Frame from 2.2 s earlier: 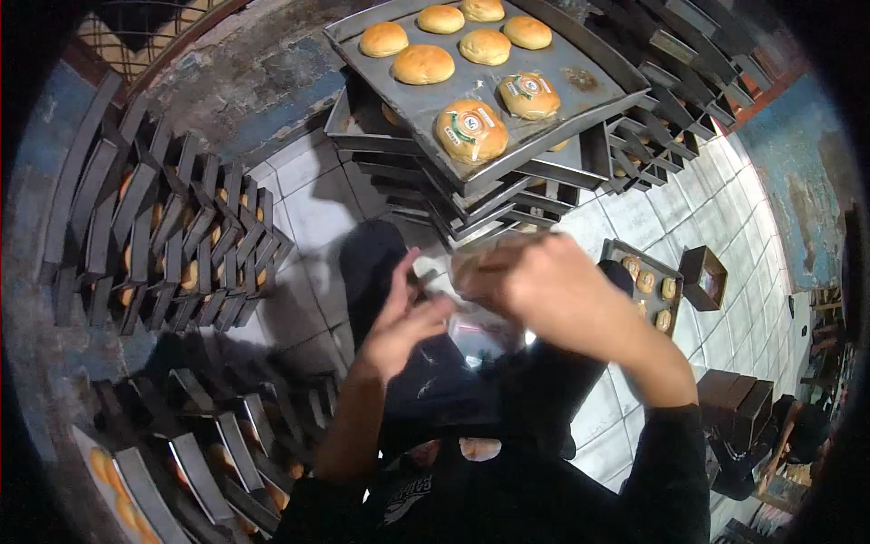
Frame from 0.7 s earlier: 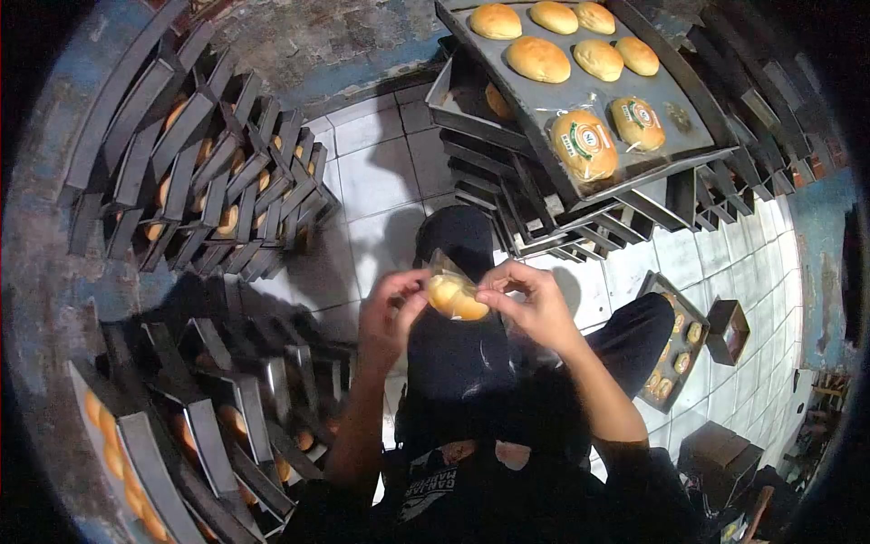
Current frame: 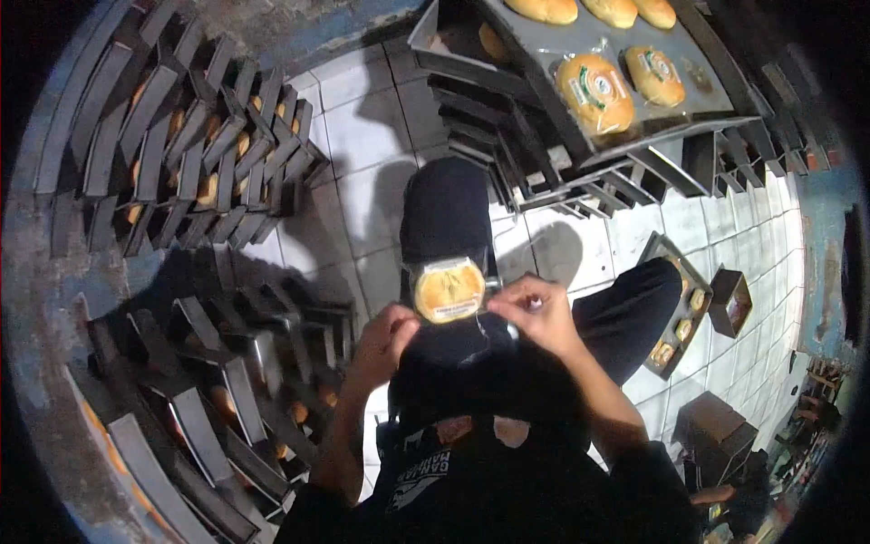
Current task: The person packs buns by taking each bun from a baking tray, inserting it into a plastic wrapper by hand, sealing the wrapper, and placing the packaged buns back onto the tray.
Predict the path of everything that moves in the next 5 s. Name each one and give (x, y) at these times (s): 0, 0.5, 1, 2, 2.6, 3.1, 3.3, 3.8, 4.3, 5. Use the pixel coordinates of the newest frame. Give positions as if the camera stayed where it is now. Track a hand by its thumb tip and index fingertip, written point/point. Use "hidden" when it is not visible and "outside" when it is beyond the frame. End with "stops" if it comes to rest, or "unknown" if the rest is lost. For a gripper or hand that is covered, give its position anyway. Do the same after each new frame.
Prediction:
round golden bun: (450, 291) (457, 320) (742, 88) (697, 75) stops
round golden bun: (542, 7) (542, 7) (542, 7) (542, 7) (542, 7) outside (630, 84) (647, 291) (553, 366) (473, 204)
clear printed plastic wrapper: (450, 291) (457, 316) (741, 88) (697, 74) stops
clear printed plastic wrapper: hidden hidden hidden (545, 316) (467, 183) (459, 172) (466, 189) (540, 320) (554, 363) (471, 212)
left hand: (413, 328)/(412, 326) (420, 310)/(411, 303) (430, 298)/(415, 281) (512, 332)/(526, 303) (411, 230)/(414, 216) (398, 210)/(406, 203) (409, 217)/(416, 203) (518, 309)/(521, 241) (538, 385)/(562, 337) (406, 193)/(455, 147)
right hand: (492, 309)/(497, 305) (497, 321)/(481, 300) (781, 118)/(780, 110) (592, 338)/(592, 330) outside outside (650, 46)/(629, 15) (667, 346)/(684, 252) (596, 412)/(592, 375) (481, 336)/(477, 303)

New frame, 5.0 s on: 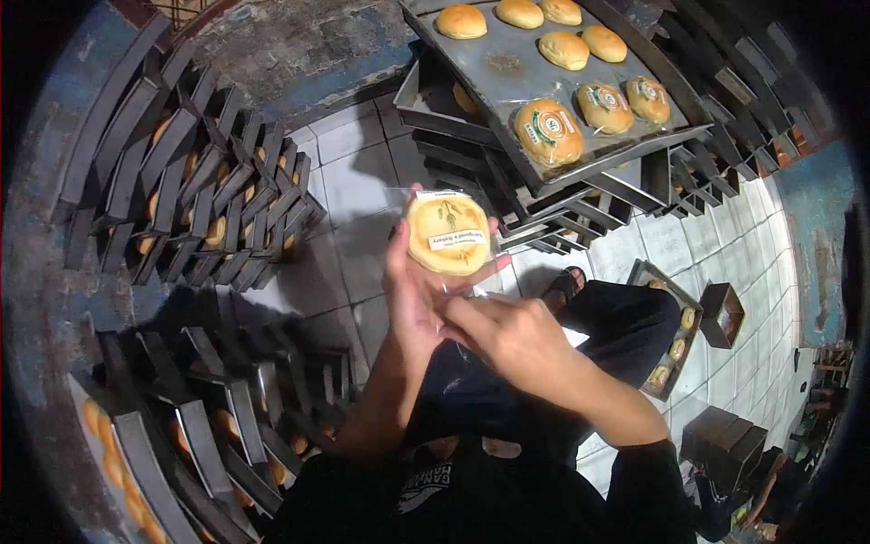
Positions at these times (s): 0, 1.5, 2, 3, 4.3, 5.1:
round golden bun: (449, 234) (446, 315) (448, 316) (502, 61) stops
round golden bun: (564, 50) (564, 50) (564, 50) (564, 50) (564, 50) (603, 191)
clear printed plastic wrapper: (449, 242) (447, 311) (448, 318) (502, 60) stops
clear printed plastic wrapper: hidden hidden hidden (513, 334) (471, 259) (470, 251)
left hand: (393, 221)/(431, 187) (399, 298)/(393, 307) (419, 331)/(414, 339) (398, 298)/(401, 289) (433, 265)/(434, 255) (455, 264)/(455, 257)
right hand: (459, 337)/(453, 308) (483, 280)/(484, 275) (484, 312)/(483, 308) (536, 320)/(559, 313) (561, 25)/(580, 25) (657, 196)/(608, 148)

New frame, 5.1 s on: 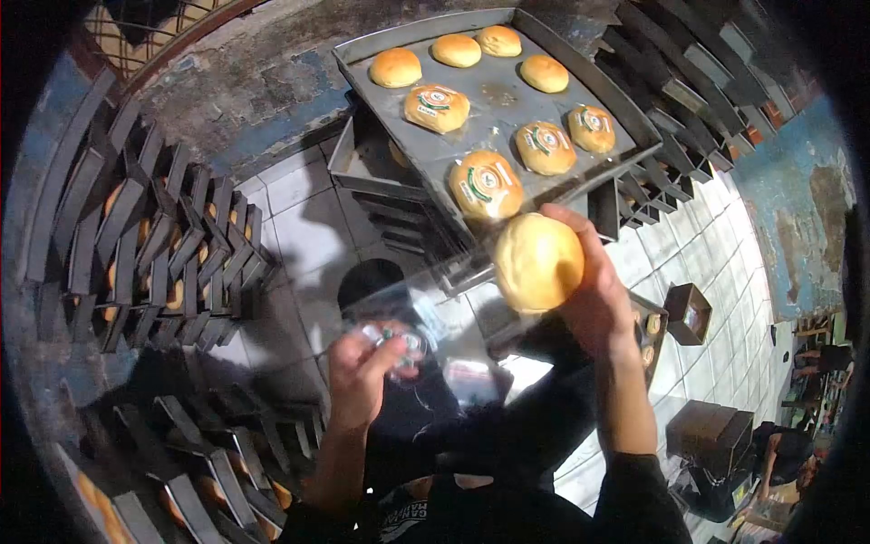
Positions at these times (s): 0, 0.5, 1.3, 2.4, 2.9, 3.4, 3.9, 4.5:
round golden bun: (538, 261) (494, 398) hidden (347, 316) (388, 355) (402, 393) (405, 380) (546, 90)
clear printed plastic wrapper: (415, 320) (475, 406) (455, 338) (347, 324) (383, 349) (400, 382) (406, 380) (543, 89)
left hand: (398, 339)/(399, 330) (441, 442)/(466, 387) (448, 349)/(432, 317) (290, 322)/(333, 287) (353, 364)/(346, 343) (353, 375)/(346, 382) (378, 396)/(373, 406) (346, 371)/(353, 361)
right hand: (592, 271)/(543, 211) (523, 430)/(524, 375) (510, 365)/(494, 356) (406, 375)/(402, 359) (404, 350)/(406, 342) (428, 355)/(427, 348) (435, 382)/(436, 374) (560, 114)/(577, 96)

